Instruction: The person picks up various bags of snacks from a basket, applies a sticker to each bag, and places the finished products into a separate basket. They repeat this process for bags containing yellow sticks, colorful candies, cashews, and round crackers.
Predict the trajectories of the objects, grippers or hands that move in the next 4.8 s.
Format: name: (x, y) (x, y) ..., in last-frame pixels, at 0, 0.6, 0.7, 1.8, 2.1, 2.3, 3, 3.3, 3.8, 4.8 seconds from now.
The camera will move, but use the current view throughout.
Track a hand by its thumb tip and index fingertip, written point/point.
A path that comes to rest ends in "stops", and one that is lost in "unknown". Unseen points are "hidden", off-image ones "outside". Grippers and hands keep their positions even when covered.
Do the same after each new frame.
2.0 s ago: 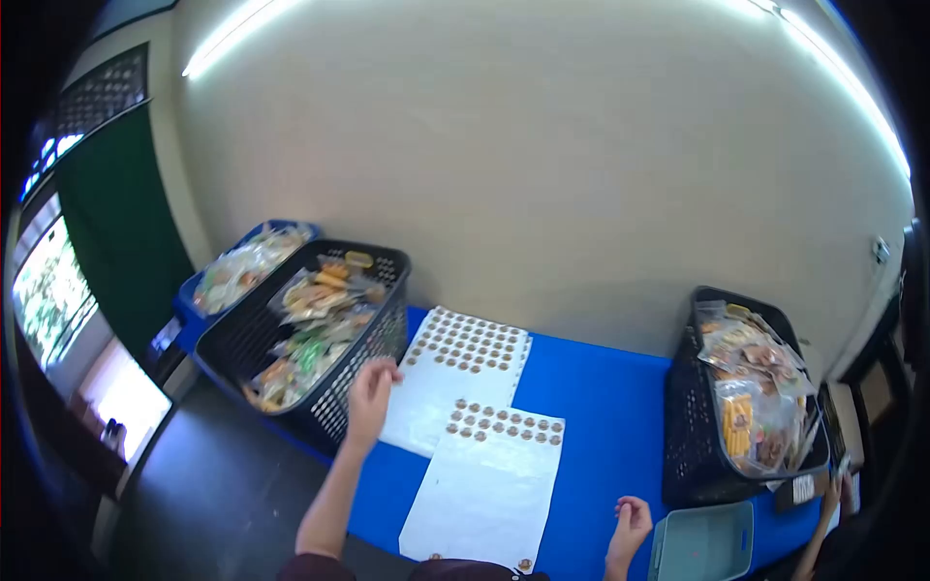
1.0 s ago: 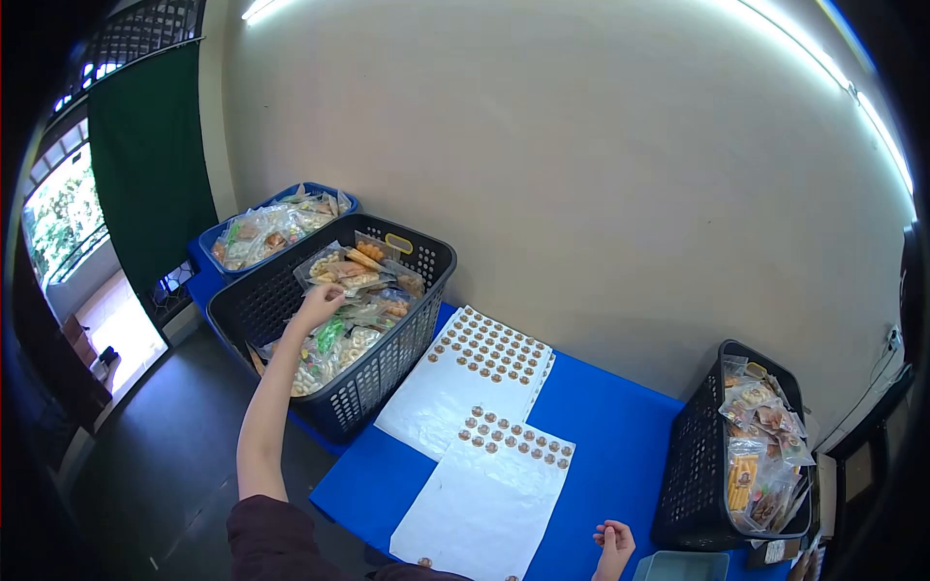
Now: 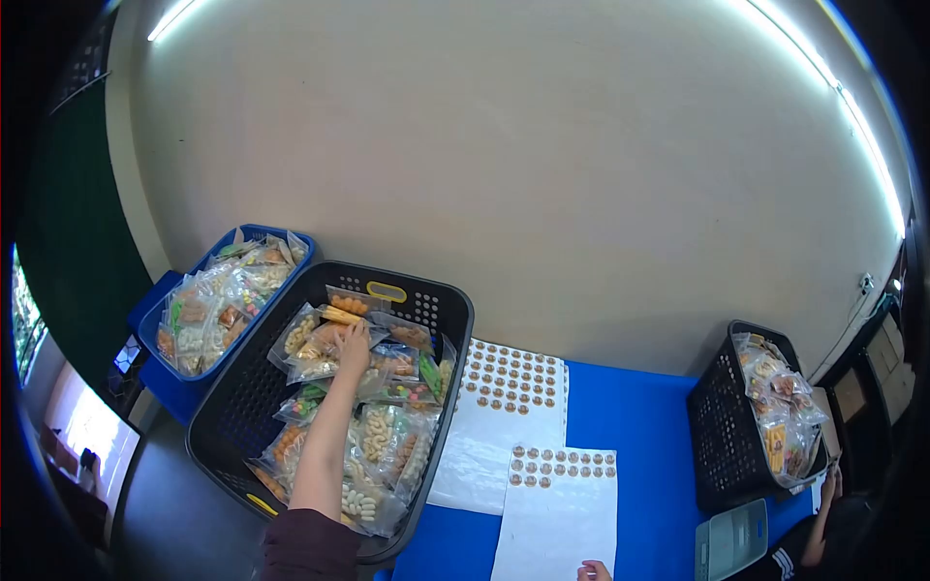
clear bag of yellow snack sticks: (344, 317) (420, 346) (445, 400) (587, 528) (492, 560) (485, 574) (510, 563) (513, 564) (513, 569) (545, 560)
round brown logo sticker: (545, 482) (545, 482) (545, 482) (545, 482) (545, 482) (545, 482) (545, 482) (545, 482) (544, 482) (603, 538)
left hand: (367, 347)/(367, 332) (416, 333)/(391, 283) (453, 413)/(439, 370) (606, 552)/(593, 543) (520, 575)/(513, 567) outside (535, 578)/(525, 572) (538, 579)/(529, 573) outside/(530, 578) (560, 577)/(559, 567)
right hand: (581, 571)/(586, 563) (524, 557)/(525, 544) (530, 569)/(528, 555) (608, 579)/(611, 563) (551, 514)/(553, 500) (543, 498)/(551, 480) (544, 497)/(549, 479) (546, 496)/(549, 480) (545, 497)/(545, 480) (606, 541)/(612, 542)

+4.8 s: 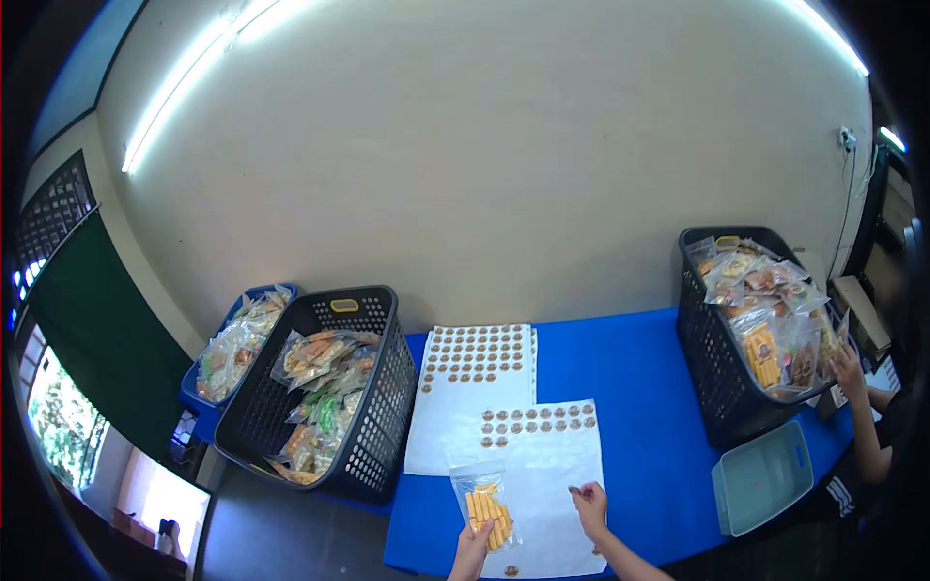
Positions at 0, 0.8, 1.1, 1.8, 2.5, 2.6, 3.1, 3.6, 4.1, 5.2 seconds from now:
clear bag of yellow snack sticks: (485, 508) (591, 454) (586, 457) (587, 461) (576, 466) (576, 467) (575, 470) (570, 472) (570, 460) (579, 444)
round brown logo sticker: (573, 489) (601, 464) (588, 465) (589, 469) (579, 473) (579, 473) (576, 478) (570, 477) (572, 466) (579, 449)
left hand: (488, 523)/(493, 514) (585, 468)/(586, 454) (574, 467)/(580, 457) (567, 466)/(581, 465) (570, 474)/(573, 467) (571, 474)/(573, 468) (565, 477)/(571, 472) (562, 475)/(569, 471) (565, 471)/(569, 462) (578, 460)/(574, 444)
right hand: (573, 492)/(579, 493) (613, 467)/(612, 453) (599, 466)/(610, 447) (601, 469)/(616, 444) (588, 473)/(610, 447) (587, 474)/(609, 448) (591, 476)/(613, 455) (580, 478)/(579, 471) (577, 469)/(578, 452) (587, 440)/(585, 446)

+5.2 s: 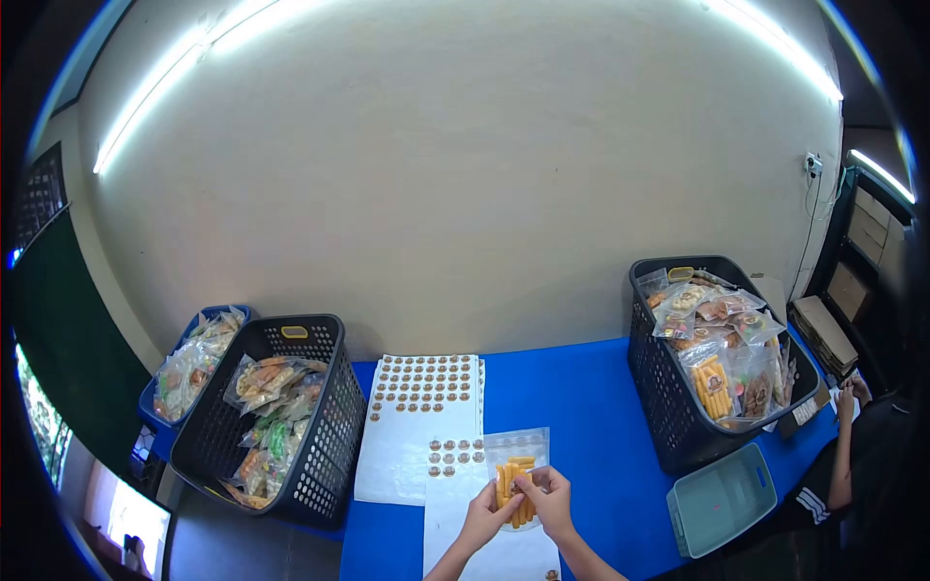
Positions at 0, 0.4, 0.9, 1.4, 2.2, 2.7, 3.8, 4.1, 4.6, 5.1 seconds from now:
clear bag of yellow snack sticks: (517, 479) (516, 480) (519, 490) (502, 498) (502, 496) (506, 501) (505, 521) (508, 523) (529, 505) (519, 522)
round brown logo sticker: (519, 484) (520, 486) (524, 493) (505, 502) (505, 500) (506, 507) (506, 526) (508, 527) hidden hidden
left hand: (517, 494)/(513, 479) (517, 496)/(515, 480) (512, 495)/(518, 492) (491, 500)/(499, 501) (496, 506)/(500, 496) (486, 490)/(495, 481) (484, 486)/(486, 485) (482, 486)/(487, 486) (525, 498)/(520, 474) (515, 495)/(513, 495)
right hand: (525, 476)/(524, 481) (530, 471)/(529, 478) (531, 481)/(528, 487) (508, 509)/(509, 495) (513, 497)/(514, 497) (510, 504)/(517, 504) (530, 484)/(522, 483) (536, 485)/(527, 485) (541, 494)/(539, 489) (523, 493)/(521, 488)

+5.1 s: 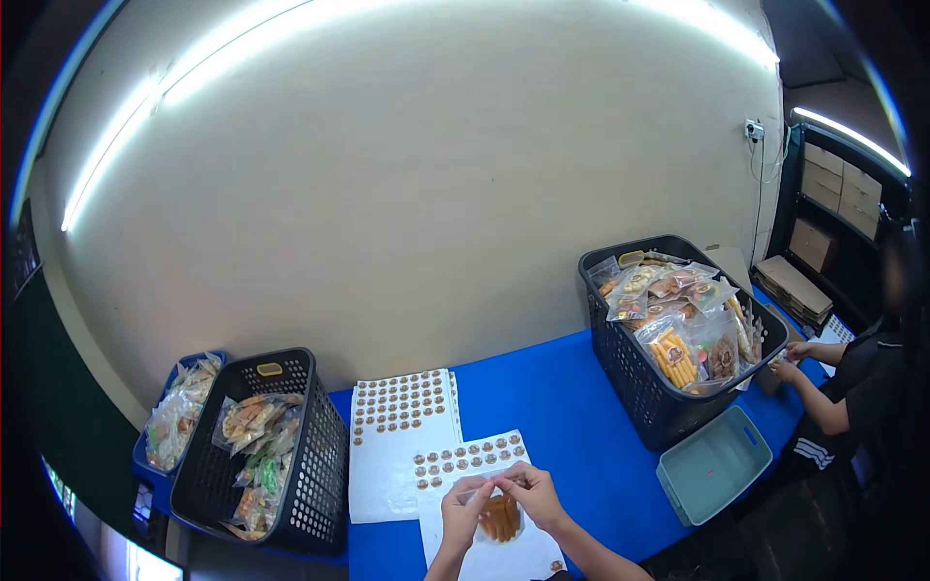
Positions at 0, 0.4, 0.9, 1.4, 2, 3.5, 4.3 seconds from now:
clear bag of yellow snack sticks: (500, 511) (496, 496) (477, 503) (431, 478) (461, 466) (743, 289) (707, 305)
round brown logo sticker: hidden hidden hidden (437, 483) (466, 475) (742, 290) (707, 309)
left hand: (491, 487)/(489, 487) (474, 484)/(470, 483) (437, 468)/(434, 462) (448, 493)/(439, 476) (459, 496)/(468, 485) (424, 521)/(424, 511) (451, 519)/(451, 510)
right hand: (498, 484)/(496, 479) (512, 479)/(514, 481) (502, 486)/(507, 487) (464, 501)/(471, 479) (490, 510)/(489, 500) (747, 293)/(750, 292) (703, 322)/(718, 303)

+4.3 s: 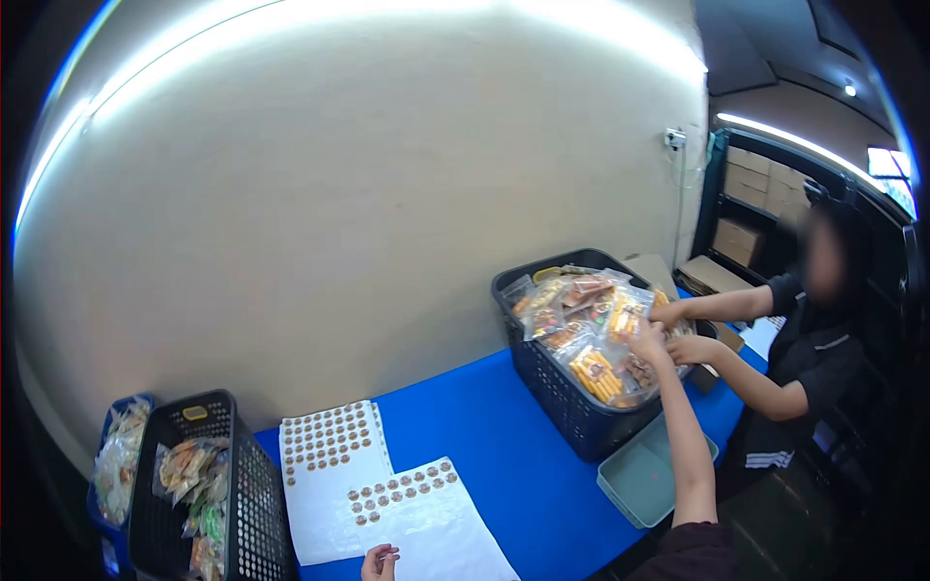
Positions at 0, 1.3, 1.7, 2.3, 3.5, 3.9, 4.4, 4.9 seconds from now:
clear bag of yellow snack sticks: (628, 317) (595, 321) stops
clear bag of brown square snacks: hidden hidden (226, 449) (218, 450) (379, 550) (324, 553) (336, 536) (352, 536)
left hand: (391, 556)/(390, 547) (220, 449)/(219, 448) (240, 441)/(229, 433) (195, 431)/(195, 432) (362, 545)/(371, 539) (312, 557)/(322, 546) (331, 539)/(340, 538) (345, 540)/(353, 537)
right hand: (625, 334)/(639, 313) (458, 518)/(454, 521) (454, 508)/(451, 512) (459, 517)/(456, 520) (412, 530)/(408, 531) (406, 528)/(405, 522) (380, 526)/(376, 510) (381, 523)/(382, 525)

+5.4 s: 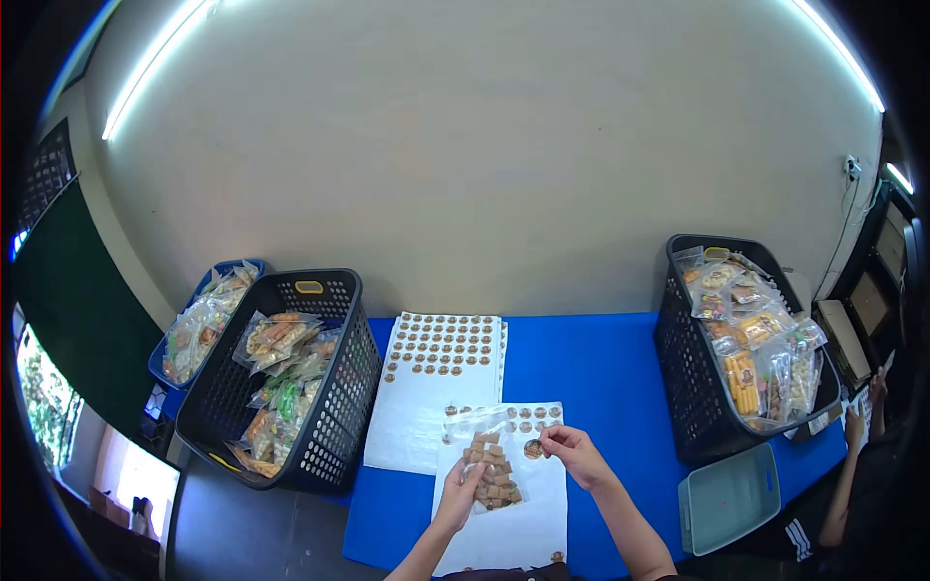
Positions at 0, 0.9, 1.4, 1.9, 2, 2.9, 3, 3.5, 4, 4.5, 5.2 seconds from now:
clear bag of brown square snacks: (487, 462) (525, 484) (526, 488) (516, 492) (514, 493) (522, 493) (524, 493) (534, 480) (534, 491) (532, 487) (528, 496)
round brown logo sticker: (533, 449) (529, 494) (530, 506) (519, 504) (517, 506) (520, 509) (520, 508) (528, 490) (532, 498) (534, 498) (527, 504)
left hand: (480, 464)/(483, 454) (524, 495)/(521, 465) (520, 506)/(513, 467) (520, 516)/(513, 478) (518, 515)/(511, 476) (521, 514)/(516, 475) (523, 515)/(517, 476) (534, 500)/(527, 468) (532, 502)/(527, 477) (523, 497)/(527, 474) (514, 501)/(522, 480)
right hand: (542, 443)/(539, 443) (538, 490)/(547, 481) (537, 500)/(552, 469) (531, 498)/(545, 472) (529, 498)/(542, 474) (534, 505)/(542, 482) (535, 502)/(543, 480) (539, 486)/(579, 439) (541, 483)/(546, 478) (544, 491)/(549, 485) (530, 518)/(542, 489)

